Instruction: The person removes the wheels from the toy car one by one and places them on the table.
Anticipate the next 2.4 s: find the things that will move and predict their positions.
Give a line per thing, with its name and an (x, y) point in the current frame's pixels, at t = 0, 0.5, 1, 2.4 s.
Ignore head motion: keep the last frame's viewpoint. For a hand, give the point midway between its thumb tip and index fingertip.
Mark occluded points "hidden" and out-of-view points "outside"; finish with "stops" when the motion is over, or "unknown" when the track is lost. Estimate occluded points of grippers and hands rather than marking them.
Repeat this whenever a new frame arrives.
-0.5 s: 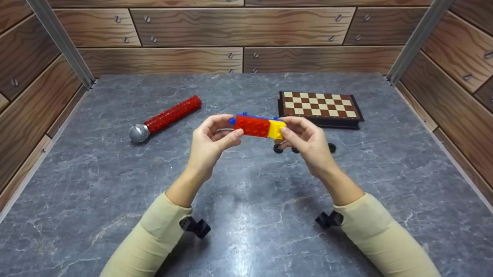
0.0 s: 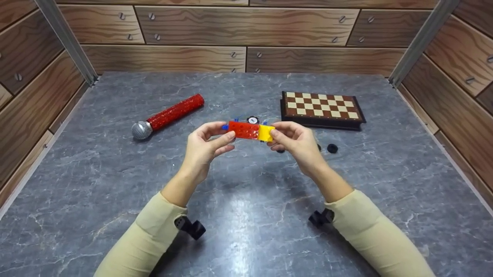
red, yellow and blue block toy car: (250, 132) (243, 138) (241, 143) (237, 150)
left hand: (238, 133) (232, 140) (230, 147) (227, 151)
right hand: (277, 134) (269, 140) (268, 144) (267, 146)

